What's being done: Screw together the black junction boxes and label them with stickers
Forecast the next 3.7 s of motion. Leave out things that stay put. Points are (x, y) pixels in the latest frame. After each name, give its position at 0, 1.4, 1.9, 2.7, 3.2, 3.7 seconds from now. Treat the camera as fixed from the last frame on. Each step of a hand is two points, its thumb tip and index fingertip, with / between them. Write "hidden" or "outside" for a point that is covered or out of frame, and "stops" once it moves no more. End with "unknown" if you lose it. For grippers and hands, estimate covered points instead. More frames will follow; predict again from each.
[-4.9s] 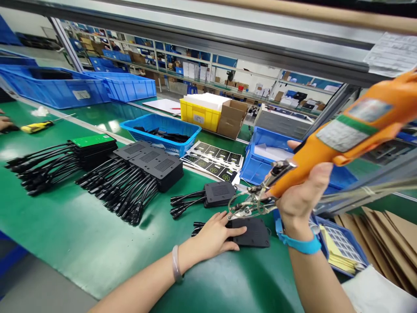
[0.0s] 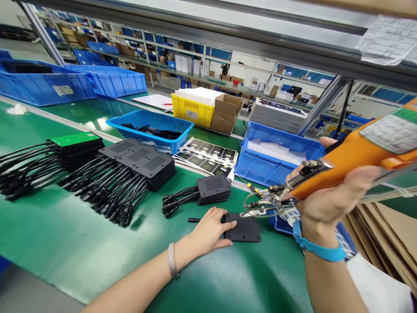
orange electric screwdriver: (365, 155) (333, 175) (315, 200) (289, 159) (283, 171) (331, 178)
right hand: (365, 166)/(319, 153) (327, 195)/(289, 180) (298, 215)/(268, 206) (284, 174)/(258, 165) (273, 184)/(248, 175) (331, 195)/(278, 175)

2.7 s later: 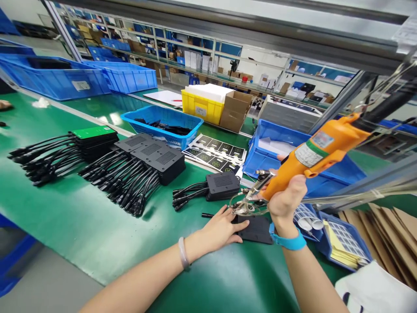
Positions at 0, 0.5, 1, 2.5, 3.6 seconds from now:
orange electric screwdriver: (305, 158) (298, 170) (353, 179) (315, 145) (315, 145)
black junction box with cables: (253, 229) (250, 227) (248, 225) (225, 189) (221, 227)
black junction box with cables: (223, 182) (223, 182) (223, 182) (226, 200) (231, 230)
left hand: (242, 245)/(250, 223) (244, 245)/(251, 224) (245, 247)/(248, 223) (223, 197)/(223, 185) (224, 229)/(236, 210)
right hand: (301, 173)/(273, 163) (290, 183)/(261, 172) (356, 196)/(295, 174) unknown

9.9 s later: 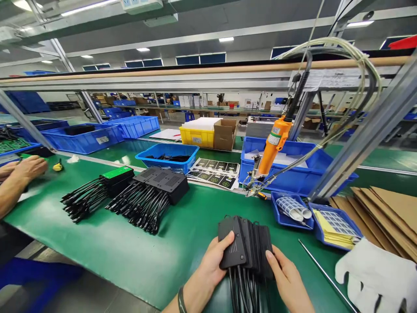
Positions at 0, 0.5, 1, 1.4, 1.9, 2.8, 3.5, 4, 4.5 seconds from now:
black junction box with cables: (232, 242) (212, 234) (195, 227) (182, 224) (181, 223) (187, 235) (188, 230) stops
black junction box with cables: (245, 243) (225, 240) (205, 236) (199, 236) (196, 234) (207, 240) (208, 237) stops
black junction box with cables: (251, 246) (234, 242) (227, 243) (224, 242) (230, 238) stops
black junction box with cables: (257, 249) (248, 249) (248, 250) (248, 250) (241, 248) (253, 250) (254, 243) stops
black junction box with cables: (265, 251) (274, 253) (274, 256) (274, 256) (274, 256) (276, 249) (279, 247) stops
curled sheet of label stickers: (293, 208) (293, 208) (293, 208) (293, 208) (293, 208) (293, 208) (290, 208) (255, 269) (241, 279)
right hand: (267, 248)/(261, 241) (285, 256)/(281, 244) (279, 266)/(281, 251) (215, 300)/(214, 269) (232, 262)/(237, 238) (253, 279)/(251, 233) (305, 208)/(302, 202) unknown

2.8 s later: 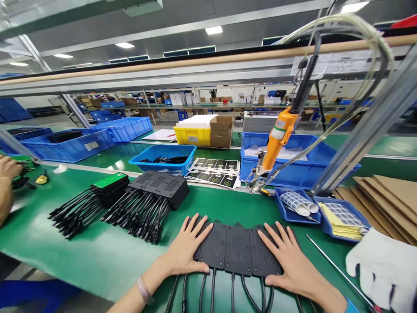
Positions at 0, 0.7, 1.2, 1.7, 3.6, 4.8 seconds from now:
curled sheet of label stickers: (298, 203) (295, 203) (271, 278) (256, 287) (255, 293) (249, 297)
left hand: (209, 274)/(213, 224) (213, 263)/(216, 232) (248, 286)/(252, 240) (254, 293)/(238, 244) (217, 270)/(225, 245) (240, 274)/(236, 264)
right hand: (264, 280)/(258, 233) (311, 202)/(306, 196) unknown

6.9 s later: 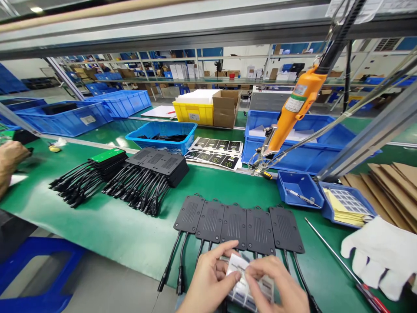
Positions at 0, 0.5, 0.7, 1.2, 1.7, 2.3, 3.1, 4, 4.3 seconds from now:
curled sheet of label stickers: (248, 283) (252, 288) (251, 291) (251, 292) (251, 293) (251, 291) (260, 290) (263, 294) (263, 294)
small label sticker: hidden (265, 232) (265, 235) (265, 236) (265, 236) (264, 238) (290, 245) stops
left hand: (242, 277)/(241, 249) (233, 275)/(249, 245) (234, 276)/(250, 245) (233, 277)/(252, 246) (236, 276)/(257, 251) (232, 271)/(248, 243) (253, 269)/(275, 241) (260, 269)/(275, 242) (261, 267)/(276, 241)
right hand: (254, 268)/(254, 265) (266, 241)/(268, 237) (266, 241)/(269, 239) (266, 241)/(269, 240) (266, 242)/(269, 241) (280, 258)/(264, 249) (293, 237)/(297, 249) stops

